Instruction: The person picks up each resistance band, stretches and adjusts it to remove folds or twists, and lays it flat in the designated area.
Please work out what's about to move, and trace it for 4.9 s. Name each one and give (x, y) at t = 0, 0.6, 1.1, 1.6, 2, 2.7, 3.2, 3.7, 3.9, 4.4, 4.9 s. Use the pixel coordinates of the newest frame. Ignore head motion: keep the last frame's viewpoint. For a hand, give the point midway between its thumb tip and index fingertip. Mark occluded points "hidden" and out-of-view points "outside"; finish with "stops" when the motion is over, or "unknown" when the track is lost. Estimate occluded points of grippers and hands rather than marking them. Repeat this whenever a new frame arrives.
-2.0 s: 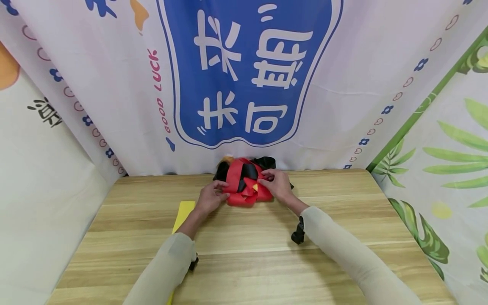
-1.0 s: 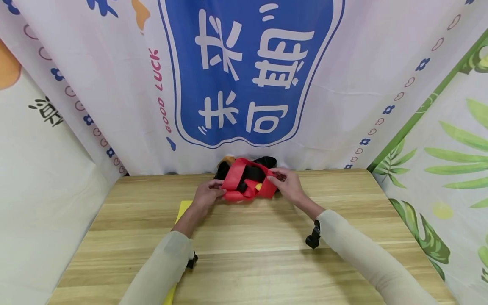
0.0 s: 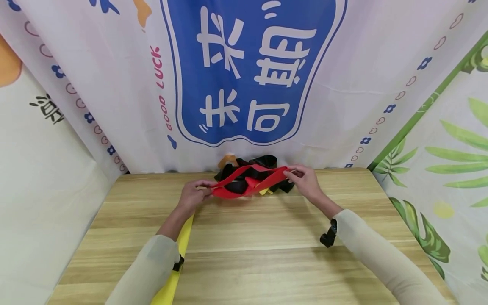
red resistance band: (250, 188) (251, 187) (251, 188) (251, 192) (252, 196) (250, 205) (250, 211) (250, 210) (249, 211) (244, 214) (239, 214)
left hand: (207, 187) (207, 190) (207, 192) (207, 193) (208, 196) (204, 202) (204, 203) (204, 203) (203, 204) (197, 211) (193, 222)
right hand: (278, 171) (281, 176) (284, 181) (284, 185) (284, 189) (282, 200) (282, 205) (282, 209) (281, 209) (278, 203) (273, 197)

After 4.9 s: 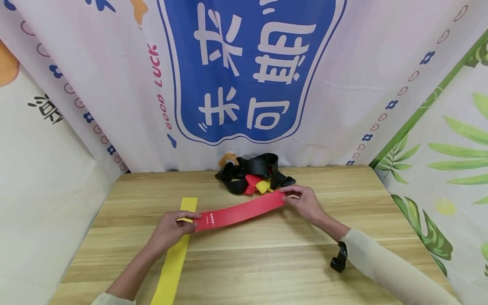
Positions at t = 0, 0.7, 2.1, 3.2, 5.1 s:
red resistance band: (239, 213) (232, 215) (210, 224) (201, 237) (197, 246)
left hand: (193, 221) (189, 238) (182, 269) (182, 287) unknown
right hand: (273, 195) (262, 185) (223, 179) (204, 189) (198, 202)

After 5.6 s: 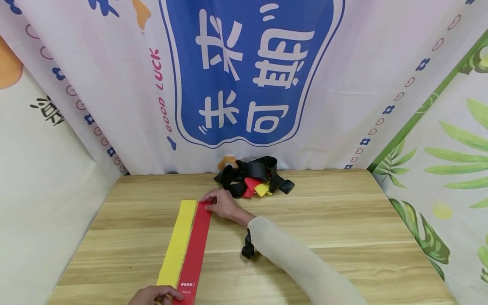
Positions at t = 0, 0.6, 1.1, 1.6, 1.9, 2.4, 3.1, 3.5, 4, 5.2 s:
left hand: (175, 303) (178, 293) (181, 269) (182, 249) (188, 232) (190, 203) (200, 185) (206, 180) (214, 177) (206, 179)
right hand: (197, 204) (198, 204) (204, 206) (217, 207) (226, 202) (232, 193) (236, 187) (235, 188) (235, 190) (245, 190)

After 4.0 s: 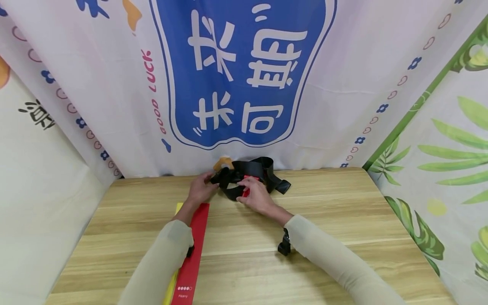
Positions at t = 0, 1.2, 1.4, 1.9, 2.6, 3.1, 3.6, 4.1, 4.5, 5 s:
black resistance band: (227, 178) (229, 180) (227, 180) (226, 181) (223, 178) (220, 177) (218, 180) (227, 191) (237, 201) (247, 214)
left hand: (210, 179) (202, 181) (200, 181) (194, 178) (188, 173) (180, 171) (176, 173) (185, 185) (195, 195) (207, 209)
right hand: (231, 191) (241, 191) (242, 191) (242, 188) (243, 183) (242, 178) (243, 178) (253, 185) (263, 195) (274, 205)

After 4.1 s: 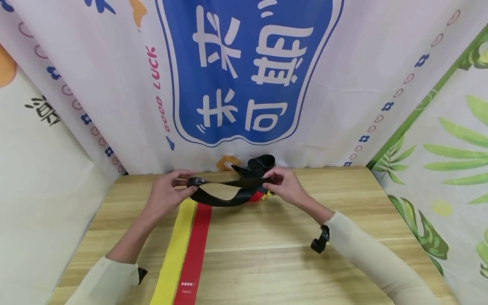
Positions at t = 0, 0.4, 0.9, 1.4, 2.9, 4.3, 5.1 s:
black resistance band: (230, 188) (241, 199) (251, 211) (255, 221) stops
left hand: (189, 182) (198, 192) (210, 206) (219, 218) (212, 225) (211, 230) (209, 230)
right hand: (256, 182) (266, 193) (278, 203) (284, 209) (279, 207) (286, 209) (286, 212)

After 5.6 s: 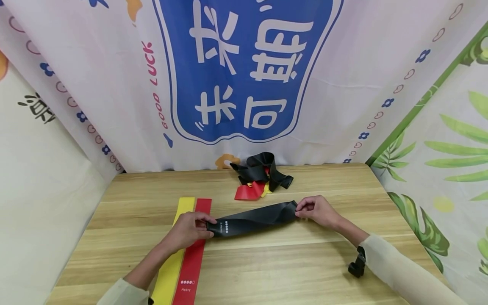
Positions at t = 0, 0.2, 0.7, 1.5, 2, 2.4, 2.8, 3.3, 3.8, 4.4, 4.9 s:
black resistance band: (253, 220) (254, 221) (254, 221) (254, 223) (255, 223) (255, 224) (254, 223) (248, 223) (242, 222) (233, 227) (228, 227)
left hand: (208, 229) (209, 230) (210, 230) (208, 230) (209, 229) (210, 231) (209, 236) (206, 243) (201, 252) (200, 264) (200, 271)
right hand: (289, 213) (290, 213) (285, 210) (288, 212) (288, 207) (287, 204) (284, 201) (277, 194) (267, 188) (251, 183) (238, 182)

